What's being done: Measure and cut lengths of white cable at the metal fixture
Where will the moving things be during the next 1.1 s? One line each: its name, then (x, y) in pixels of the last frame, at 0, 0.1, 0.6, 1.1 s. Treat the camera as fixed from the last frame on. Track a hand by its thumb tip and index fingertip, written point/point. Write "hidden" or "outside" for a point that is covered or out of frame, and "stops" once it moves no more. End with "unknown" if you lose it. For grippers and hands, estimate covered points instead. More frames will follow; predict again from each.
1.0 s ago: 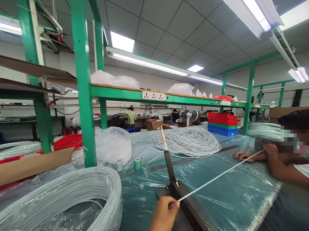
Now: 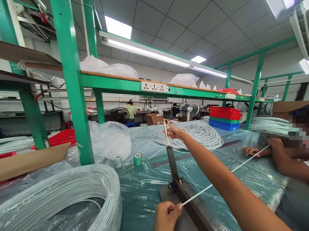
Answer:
cutter lever with wooden handle: (169, 145) (172, 144) (191, 151) (213, 178)
left hand: (181, 201)/(178, 216) (182, 203)/(180, 217) (185, 203)/(181, 218) (187, 204)/(182, 218)
right hand: (168, 121)/(163, 132) (173, 119)/(167, 130) (199, 125)/(195, 139) (231, 180)/(221, 179)

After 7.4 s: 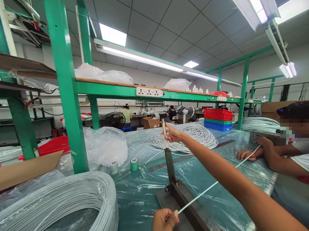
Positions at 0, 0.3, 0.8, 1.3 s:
cutter lever with wooden handle: (167, 146) (188, 157) (204, 178) (206, 177)
right hand: (168, 123)/(163, 134) (197, 132)/(192, 147) (219, 173)/(220, 180) (219, 170)/(217, 176)

